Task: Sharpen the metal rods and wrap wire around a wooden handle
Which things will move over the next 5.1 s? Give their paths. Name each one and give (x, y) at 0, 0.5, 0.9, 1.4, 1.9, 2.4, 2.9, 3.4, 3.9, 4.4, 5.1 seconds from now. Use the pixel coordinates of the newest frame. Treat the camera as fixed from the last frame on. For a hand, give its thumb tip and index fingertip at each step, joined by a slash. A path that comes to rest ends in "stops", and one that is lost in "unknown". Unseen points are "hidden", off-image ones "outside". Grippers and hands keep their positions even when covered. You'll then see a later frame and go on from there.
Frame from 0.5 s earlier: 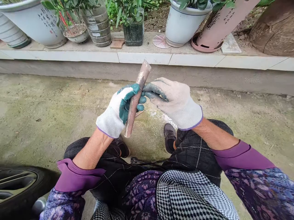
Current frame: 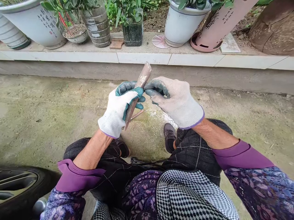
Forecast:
brown wooden handle: (137, 95) (141, 88) (138, 94) (137, 98) (139, 97) (138, 99) (128, 119) (106, 126) (112, 126) (115, 127) (119, 128)
thin metal wire: (144, 90) (145, 90) (145, 90) (145, 89) (147, 90) (146, 89) (137, 103) (128, 109) (119, 116) (121, 118) (123, 120)
left hand: (143, 90)/(138, 87) (148, 92)/(139, 85) (143, 90)/(139, 88) (140, 89)/(137, 90) (145, 89)/(139, 86) (142, 86)/(140, 86) (135, 105)/(131, 110) (106, 110)/(114, 106) (114, 116)/(117, 112) (120, 117)/(119, 117) (119, 122)/(121, 109)
right hand: (150, 93)/(145, 91) (146, 87)/(155, 93) (146, 89)/(149, 91) (151, 91)/(147, 88) (149, 93)/(147, 90) (154, 92)/(149, 92) (143, 107)/(140, 104) (130, 123)/(129, 122) (122, 118)/(120, 117) (122, 116)/(125, 114) (129, 123)/(125, 123)

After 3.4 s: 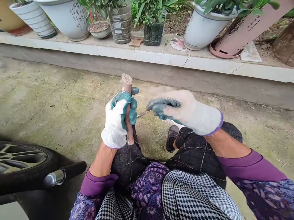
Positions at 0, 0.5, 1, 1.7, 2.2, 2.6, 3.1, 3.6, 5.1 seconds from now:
brown wooden handle: (128, 109) (133, 111) (135, 111) (137, 114) (138, 120) (130, 120) (133, 126) (131, 126) (131, 134)
thin metal wire: (148, 98) (139, 102) (140, 105) (141, 108) (137, 113) (134, 118) (131, 122) stops
left hand: (131, 94)/(136, 93) (137, 100)/(138, 99) (142, 102)/(139, 103) (140, 107)/(140, 98) (133, 114)/(131, 102) (127, 122)/(125, 113) (134, 130)/(125, 115) (134, 129)/(121, 116) (130, 125)/(124, 118)
right hand: (152, 107)/(148, 109) (142, 104)/(140, 104) (142, 103)/(143, 103) (147, 110)/(143, 111) (138, 117)/(136, 118) (131, 122)/(129, 122) (133, 126)/(131, 125) (133, 124)/(131, 122) (134, 126)/(130, 121)

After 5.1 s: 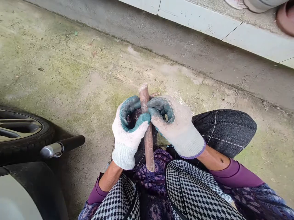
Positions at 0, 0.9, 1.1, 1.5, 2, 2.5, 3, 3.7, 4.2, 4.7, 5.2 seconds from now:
brown wooden handle: (147, 127) (156, 123) (181, 117) (232, 76) (207, 80) (205, 76) (195, 69) (201, 80) (197, 71) (196, 66) (196, 74)
thin metal wire: (147, 108) (163, 104) (195, 91) (270, 130) (217, 65) (215, 73) (211, 70) (206, 66) (203, 69) (196, 91) (214, 64)
left hand: (148, 115)/(138, 102) (168, 114)/(162, 123) (189, 85)/(174, 120) (279, 12)/(248, 62) (228, 52)/(199, 84) (225, 56)/(212, 71) (233, 25)/(215, 42) (240, 18)/(223, 74) (234, 36)/(216, 50) (239, 13)/(216, 40) (236, 35)/(212, 50)
right hand: (149, 114)/(146, 108) (171, 110)/(167, 109) (203, 95)/(192, 96) (250, 51)/(225, 74) (221, 69)/(219, 67) (226, 63)/(221, 72) (238, 51)/(227, 53) (211, 69)/(210, 58) (208, 73)/(205, 77) (222, 71)/(211, 77) (214, 67)/(208, 69)

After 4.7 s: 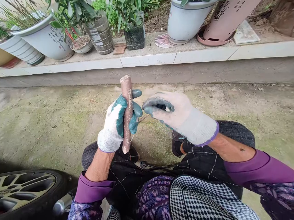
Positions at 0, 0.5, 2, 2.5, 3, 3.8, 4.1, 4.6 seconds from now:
brown wooden handle: (128, 114) (133, 115) (133, 110) (133, 112) (133, 114) (144, 112) (136, 115) (136, 117)
thin metal wire: (137, 125) (141, 107) hidden (139, 102) (140, 102) (144, 108) (146, 110) (149, 127)
left hand: (124, 96)/(138, 94) (133, 100)/(143, 95) (132, 96)/(136, 89) unknown
right hand: (146, 110)/(144, 114) (142, 108)/(139, 110) (138, 111)/(133, 99) (146, 104)/(139, 101) (145, 104)/(140, 98) (148, 114)/(155, 116) (147, 111)/(142, 106) (144, 110)/(139, 109)

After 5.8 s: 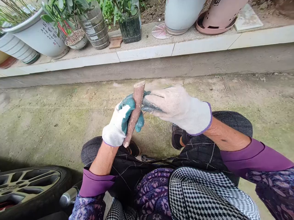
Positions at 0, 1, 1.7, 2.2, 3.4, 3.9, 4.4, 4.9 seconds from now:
brown wooden handle: (135, 114) (134, 113) (134, 111) (142, 110) (127, 100) (136, 103) (139, 102) (137, 88)
thin metal wire: (143, 106) (140, 102) (141, 101) (174, 129) hidden (136, 114) (154, 104) (152, 100)
left hand: (131, 100)/(145, 101) (128, 99)/(138, 95) (132, 101)/(141, 98) (149, 121)/(148, 104) (132, 82)/(129, 81) (145, 83)/(146, 87) (146, 80)/(149, 86) (144, 77)/(144, 83)
right hand: (144, 108)/(145, 105) (141, 106)/(137, 101) (142, 103)/(139, 101) (146, 112)/(152, 109) (147, 99)/(149, 100) (137, 74)/(142, 82) (138, 64)/(141, 75) (141, 59)/(146, 66)

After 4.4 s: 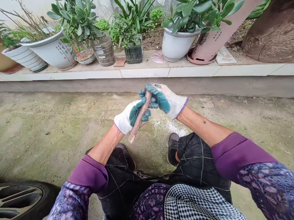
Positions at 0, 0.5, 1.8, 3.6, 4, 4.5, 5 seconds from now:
brown wooden handle: (141, 116) (139, 104) (126, 106) (134, 107) (136, 118) (135, 106) (138, 120)
thin metal wire: (154, 119) (152, 116) (145, 120) (150, 155) (154, 119) (180, 155) (153, 117)
left hand: (147, 98)/(150, 103) (146, 95)/(146, 100) (134, 100)/(136, 97) (141, 111)/(139, 99) (140, 120)/(141, 120) (138, 108)/(137, 106) (143, 123)/(144, 122)
right hand: (142, 85)/(144, 93) (144, 81)/(148, 86) (150, 103)/(147, 105) (148, 113)/(150, 118) (157, 116)/(157, 118) (149, 120)/(147, 124) (158, 111)/(157, 113)

